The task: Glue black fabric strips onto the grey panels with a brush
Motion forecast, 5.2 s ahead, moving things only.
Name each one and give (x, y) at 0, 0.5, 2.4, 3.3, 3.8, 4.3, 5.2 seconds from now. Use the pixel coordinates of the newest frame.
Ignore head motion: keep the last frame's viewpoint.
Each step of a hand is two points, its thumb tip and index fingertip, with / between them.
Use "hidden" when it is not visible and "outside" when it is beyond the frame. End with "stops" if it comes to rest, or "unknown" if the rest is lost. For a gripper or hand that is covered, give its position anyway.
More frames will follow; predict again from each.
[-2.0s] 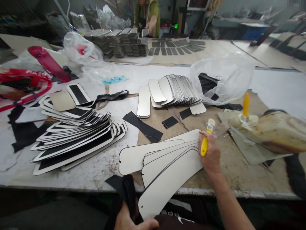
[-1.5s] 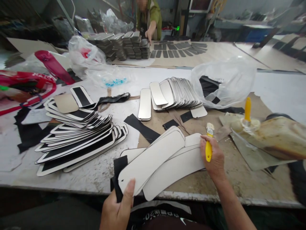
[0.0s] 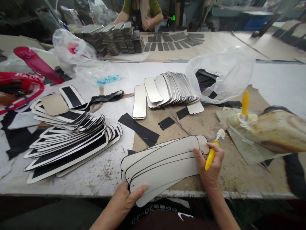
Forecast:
yellow-handled glue brush: (213, 151) (222, 153) (210, 153) (207, 157) (206, 158) (206, 158) (204, 153)
stack of grey panels: (165, 167) (172, 155) (167, 161) (160, 161) (159, 162) (162, 162) (163, 160)
bunch of black fabric strips: (130, 185) (128, 151) (123, 158) (120, 166) (99, 181) (111, 172) (128, 159)
left hand: (145, 182)/(147, 178) (141, 173)/(141, 171) (141, 170)/(138, 166) (136, 175)/(127, 168) (114, 171)/(115, 166) unknown
right hand: (195, 149)/(207, 144) (206, 157)/(219, 145) (208, 160)/(202, 151) (201, 157)/(198, 151) (200, 157)/(197, 152) (199, 158)/(197, 152) (200, 148)/(195, 146)

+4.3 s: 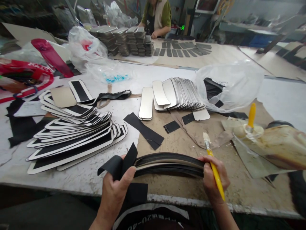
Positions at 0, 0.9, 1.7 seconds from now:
yellow-handled glue brush: (214, 166) (212, 160) (194, 148)
stack of grey panels: (168, 165) (167, 162) (165, 154)
bunch of black fabric strips: (116, 170) (133, 158) (137, 124)
right hand: (206, 165)/(205, 159) (208, 155)/(202, 152) (186, 147)/(185, 140)

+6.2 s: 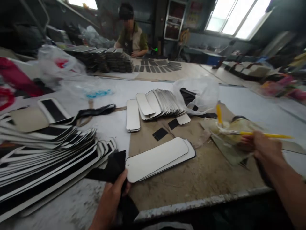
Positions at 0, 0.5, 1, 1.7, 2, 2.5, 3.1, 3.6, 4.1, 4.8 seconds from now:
yellow-handled glue brush: (220, 133) (156, 163) (183, 153) (209, 150) (176, 172) (153, 174) (178, 152) (143, 154) (143, 156) (140, 158)
bunch of black fabric strips: (117, 174) (112, 180) (112, 180) (110, 176) (97, 190) (121, 200) (91, 214) (107, 182) (113, 177) (116, 172)
black fabric strip: hidden hidden hidden hidden hidden (136, 175) (168, 164) (146, 166) (148, 167) (151, 170)
left hand: (126, 171)/(129, 178) (124, 172)/(125, 187) (124, 172)/(126, 190) (125, 171)/(122, 183) (103, 191)/(112, 188) (131, 200)/(140, 208) (110, 204)/(112, 205) (116, 166)/(122, 175) (129, 167)/(126, 175) (130, 167)/(127, 173)

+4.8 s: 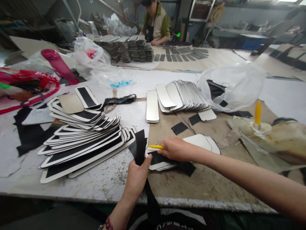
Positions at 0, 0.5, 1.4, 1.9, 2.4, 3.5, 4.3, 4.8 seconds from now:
yellow-handled glue brush: (162, 148) (207, 142) (212, 141) (232, 148) (237, 158) (251, 166) (247, 168) (246, 165)
bunch of black fabric strips: (141, 157) (139, 154) (136, 152) (136, 155) (137, 168) (131, 161) (137, 163) (143, 170)
grey panel: (179, 152) (179, 152) (179, 152) (182, 154) (186, 161) (183, 170) (188, 170) (194, 168)
black fabric strip: (173, 161) (178, 153) (175, 154) (182, 154) (185, 161) (184, 170) (189, 170) (193, 168)
left hand: (153, 155)/(150, 160) (153, 155)/(149, 161) (151, 155)/(147, 161) (149, 155)/(145, 167) (150, 162)/(149, 160) (149, 164)/(144, 157) (155, 165)/(151, 159) (155, 163)/(154, 161)
right hand: (161, 153)/(164, 153) (202, 145)/(205, 148) (204, 143)/(209, 141) (211, 142)/(223, 154) (215, 152)/(224, 163) (237, 154)/(235, 169) (227, 159)/(231, 172) (230, 158)/(233, 170)

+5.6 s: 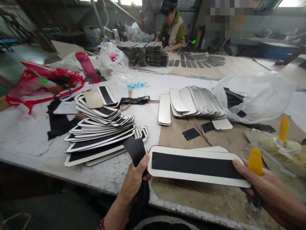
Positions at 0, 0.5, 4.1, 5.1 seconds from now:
yellow-handled glue brush: (255, 174) (258, 172) (207, 161) (258, 161)
bunch of black fabric strips: (138, 160) (142, 154) hidden (154, 152)
grey panel: (197, 166) (186, 164) (174, 132) (174, 132)
black fabric strip: (196, 166) (186, 164) (174, 132) (174, 132)
left hand: (149, 154)/(150, 166) (161, 160)/(151, 162) unknown
right hand: (234, 162)/(244, 182) (243, 158)/(238, 175) (204, 153)/(198, 159) (247, 153)/(243, 156)

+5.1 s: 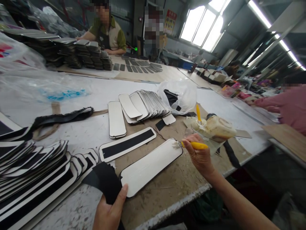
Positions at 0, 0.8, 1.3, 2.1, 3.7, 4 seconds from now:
yellow-handled glue brush: (190, 145) (180, 168) (156, 173) (209, 152) (187, 153) (158, 159)
bunch of black fabric strips: (106, 182) (109, 185) (105, 191) (105, 185) (128, 221) (82, 218)
black fabric strip: hidden hidden hidden hidden (176, 180) (167, 177)
left hand: (126, 185)/(123, 190) (125, 184)/(122, 179) (124, 186)/(123, 178) (125, 182)/(121, 181) (144, 225)/(147, 228) (105, 201)/(106, 202)
right hand: (184, 142)/(183, 145) (169, 167)/(167, 164) (153, 163)/(151, 171) (200, 147)/(196, 149) (167, 156)/(164, 155) (148, 171)/(151, 169)

